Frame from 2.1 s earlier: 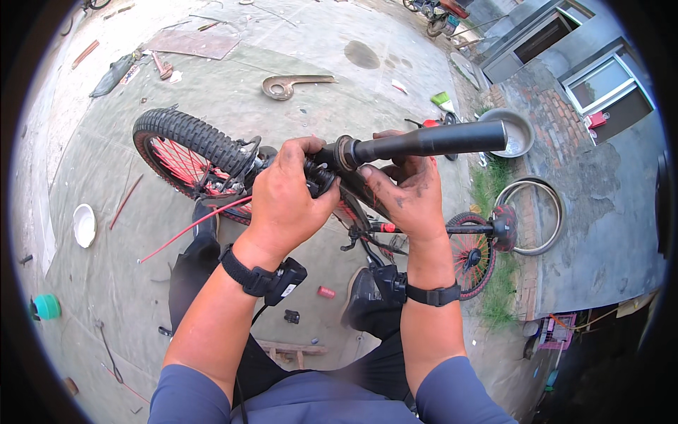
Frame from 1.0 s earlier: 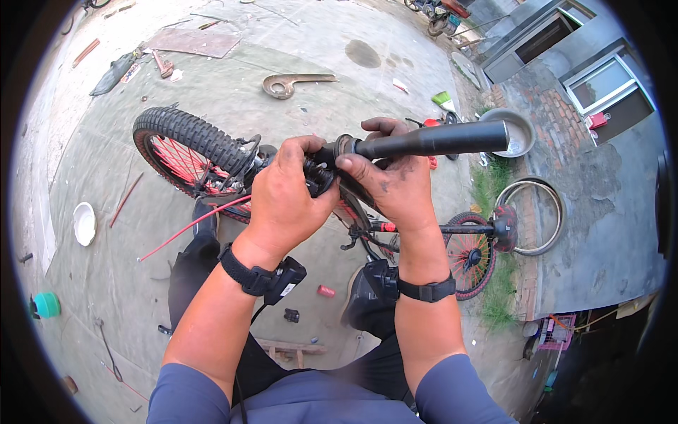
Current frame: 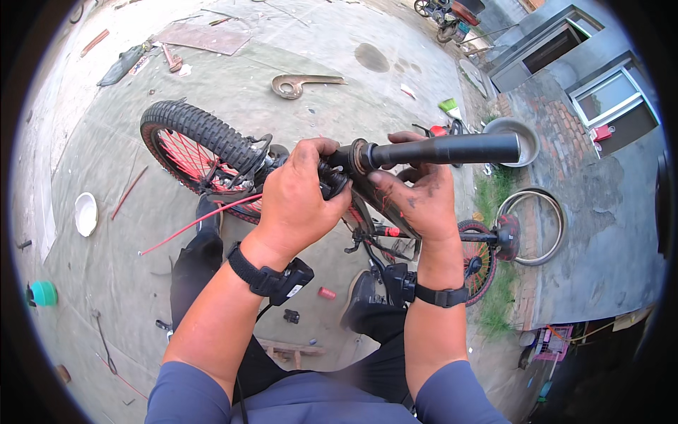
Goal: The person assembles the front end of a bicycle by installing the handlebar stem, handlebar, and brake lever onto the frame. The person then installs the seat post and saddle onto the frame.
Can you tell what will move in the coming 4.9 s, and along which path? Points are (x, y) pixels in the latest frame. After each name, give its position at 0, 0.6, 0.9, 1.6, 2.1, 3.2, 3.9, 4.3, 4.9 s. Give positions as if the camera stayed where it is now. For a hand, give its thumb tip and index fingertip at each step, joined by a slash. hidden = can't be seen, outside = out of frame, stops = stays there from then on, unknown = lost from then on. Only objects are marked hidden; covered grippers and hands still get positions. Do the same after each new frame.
black headset lock nut: (373, 156) (372, 156) (373, 158) (373, 158) (375, 158) (377, 155) (414, 150) (376, 154) (373, 165)
right hand: (365, 177)/(391, 136) (358, 176)/(385, 135) (372, 176)/(399, 136) (364, 176)/(391, 138) (371, 175)/(399, 134) (361, 173)/(381, 136) (396, 157)/(416, 133) (366, 170)/(381, 138) (532, 107)/(499, 130)

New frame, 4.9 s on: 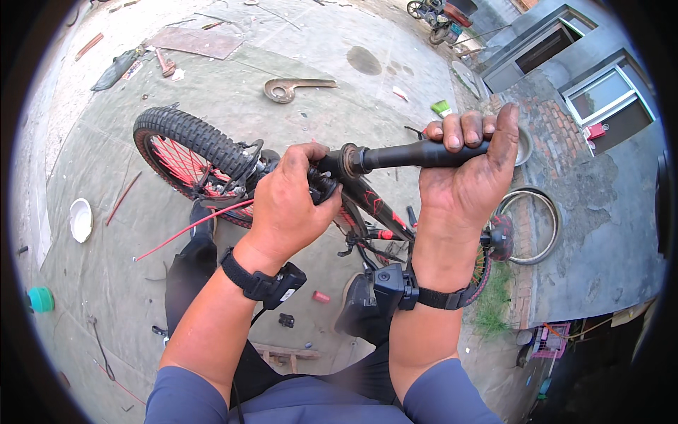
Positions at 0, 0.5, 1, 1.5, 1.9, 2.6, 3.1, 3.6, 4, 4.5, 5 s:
black handlebar stem tube: (434, 154) (433, 152) (435, 155) (435, 157) (435, 160) (453, 160) (430, 153) (428, 193) (429, 223) (414, 291) (431, 225)
black folding hex key multi-tool: (321, 185) (320, 185) (318, 186) (314, 187) (121, 146) (127, 293) (128, 306) (118, 307) (121, 307) (149, 319) (235, 254)
black and red bicycle frame with front wheel: (369, 199) (368, 199) (370, 202) (370, 206) (332, 213) (341, 205) (338, 216) (338, 246) (367, 273) (381, 311) (385, 287)
left hand: (335, 188)/(318, 153) (334, 186)/(318, 151) (331, 188)/(319, 154) (328, 191)/(317, 154) (154, 142)/(132, 122) (119, 280)/(116, 268) (113, 292)/(111, 264) (104, 292)/(102, 262) (105, 289)/(105, 255) (139, 296)/(138, 258) (208, 232)/(215, 162)
right hand: (523, 109)/(490, 133) (514, 111)/(490, 133) (535, 138)/(486, 128) (526, 142)/(487, 123) (521, 150)/(499, 146) (528, 140)/(509, 125) (499, 135)/(485, 133) (508, 173)/(489, 172) (513, 190)/(486, 196) (494, 262)/(467, 255) (493, 180)/(476, 150)

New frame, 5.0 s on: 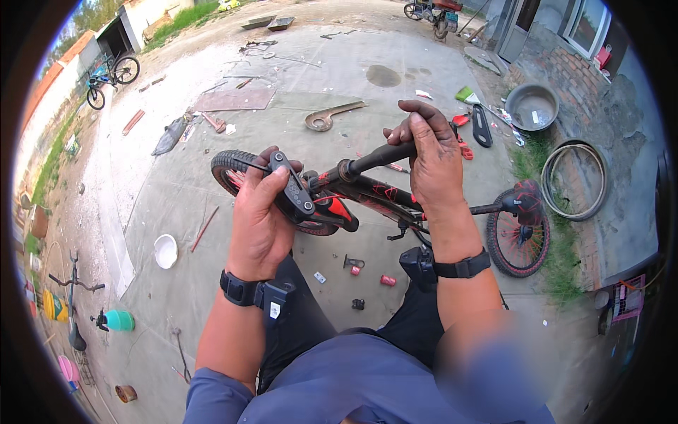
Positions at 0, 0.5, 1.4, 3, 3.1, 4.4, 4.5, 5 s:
black handlebar stem tube: (390, 154) (381, 150) (382, 140) (402, 138) (403, 138) (401, 133) stops
black folding hex key multi-tool: (291, 185) (306, 144) (321, 113) (366, 120) (366, 120) (353, 160) stops
black and red bicycle frame with front wheel: (376, 197) (383, 188) (391, 177) (400, 178) (400, 178) (395, 175) stops
left hand: (278, 170)/(278, 149) (274, 118)/(294, 121) (311, 102)/(316, 89) (355, 86)/(346, 70) (355, 85)/(345, 69) (360, 151)/(348, 118) (361, 153)/(352, 121) (359, 153)/(356, 129)
right hand: (414, 116)/(399, 106) (385, 126)/(384, 114) (383, 128)/(384, 110) (371, 144)/(389, 109) (371, 144)/(389, 110) (377, 125)/(384, 113) stops

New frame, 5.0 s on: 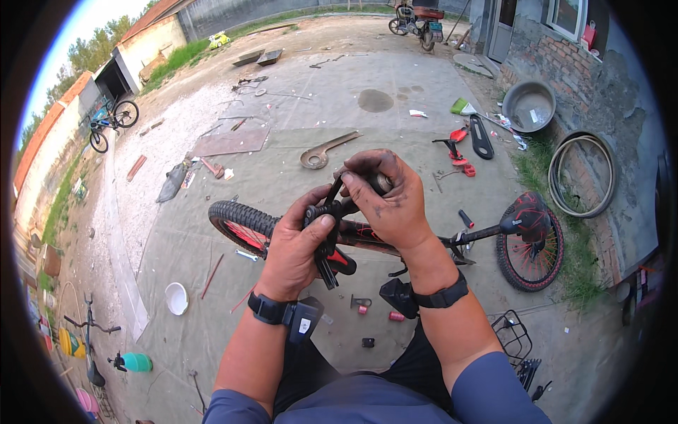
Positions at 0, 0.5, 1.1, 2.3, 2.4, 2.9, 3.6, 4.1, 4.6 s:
black handlebar stem tube: (371, 188) (352, 199) (351, 197) (357, 189) (360, 186) (360, 178) (363, 172) (361, 171) (362, 180)
black folding hex key multi-tool: (322, 225) (315, 217) (320, 209) (301, 163) (320, 150) (389, 145) (402, 148) (397, 147) (398, 137)
black and red bicycle frame with front wheel: (366, 236) (366, 234) (368, 233) (369, 229) (365, 227) (376, 229) stops
left hand: (328, 217)/(326, 187) (331, 222)/(323, 191) (346, 213)/(315, 177) (317, 175)/(307, 135) (321, 164)/(328, 114) (371, 142)/(412, 121) (394, 134)/(431, 131) (382, 133)/(420, 126) (372, 130)/(423, 108)
right hand: (345, 179)/(348, 164) (347, 171)/(347, 160) (351, 170)/(349, 154) (339, 183)/(340, 159) (339, 178)/(341, 157) (338, 177)/(341, 168) (334, 176)/(332, 162) (334, 177)/(331, 162) (360, 148)/(386, 104)

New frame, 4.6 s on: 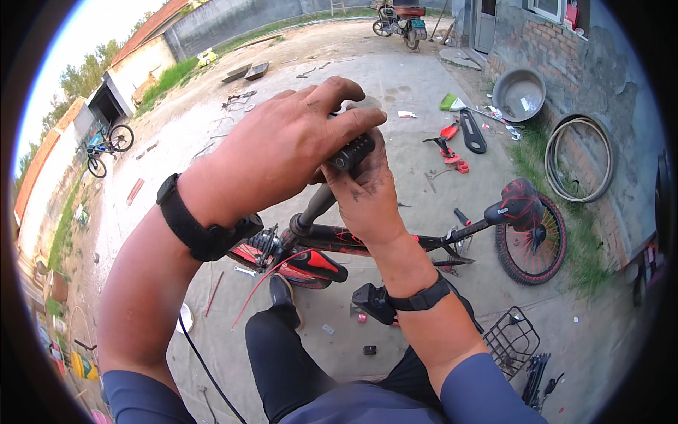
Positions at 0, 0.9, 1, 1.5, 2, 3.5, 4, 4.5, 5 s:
black handlebar stem tube: (326, 195) (335, 188) (335, 187) (344, 184) stops
black folding hex key multi-tool: (352, 148) (334, 126) (333, 127) (327, 114) (330, 115) (388, 165) (395, 141) (365, 116) (371, 121)
black and red bicycle frame with front wheel: (344, 240) (364, 240) (363, 240) (366, 242) (362, 242) stops
left hand: (325, 145)/(374, 115) (344, 199)/(326, 196) (343, 198)/(327, 196) (343, 196)/(328, 193) (342, 203)/(328, 205) stops
right hand: (321, 163)/(345, 114) (331, 165)/(352, 112) (339, 177)/(353, 115) (305, 134)/(335, 117) (307, 135)/(334, 124) (384, 186)/(376, 134) (398, 167)/(391, 112) (378, 132)/(340, 103) (382, 149)/(352, 101)

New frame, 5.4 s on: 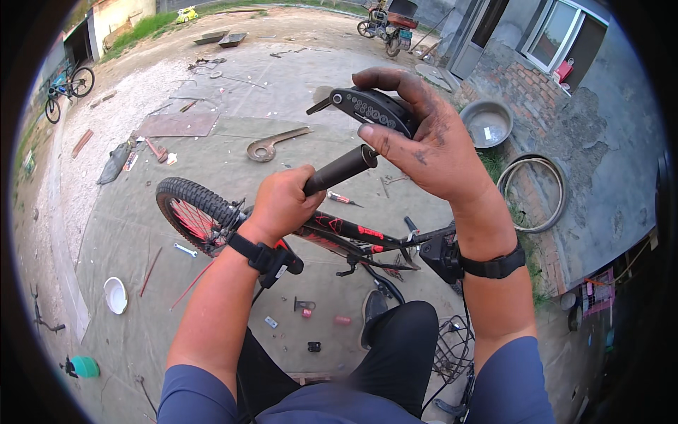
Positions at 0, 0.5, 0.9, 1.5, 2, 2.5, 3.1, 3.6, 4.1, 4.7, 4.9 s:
black handlebar stem tube: (336, 172) (336, 171) (333, 165) (337, 155) (342, 158) (338, 165) (379, 146) (485, 185) (461, 315) (391, 367) (384, 372)
black folding hex key multi-tool: (375, 111) (422, 105) (385, 279) (305, 340) (301, 335) stops
black and red bicycle frame with front wheel: (341, 233) (341, 232) (331, 231) (322, 230) (326, 228) (329, 229) (329, 230) (332, 228) (330, 230) (289, 216) hidden
left hand: (321, 190)/(310, 188) (321, 188)/(310, 186) (321, 182)/(310, 183) (327, 177)/(319, 174) (325, 178)/(315, 177) (324, 186)/(311, 186) (325, 185)/(305, 184) (316, 182)/(297, 184) (280, 163)/(263, 172) (198, 141)/(212, 123) unknown
right hand: (360, 134)/(360, 77) (430, 139)/(404, 65) (394, 300)/(367, 263) (301, 345)/(303, 335) (285, 324)/(284, 315) (330, 174)/(337, 149) (416, 129)/(407, 113) (518, 167)/(508, 155) (467, 307)/(469, 306) (390, 358)/(398, 358) (383, 363)/(390, 364)

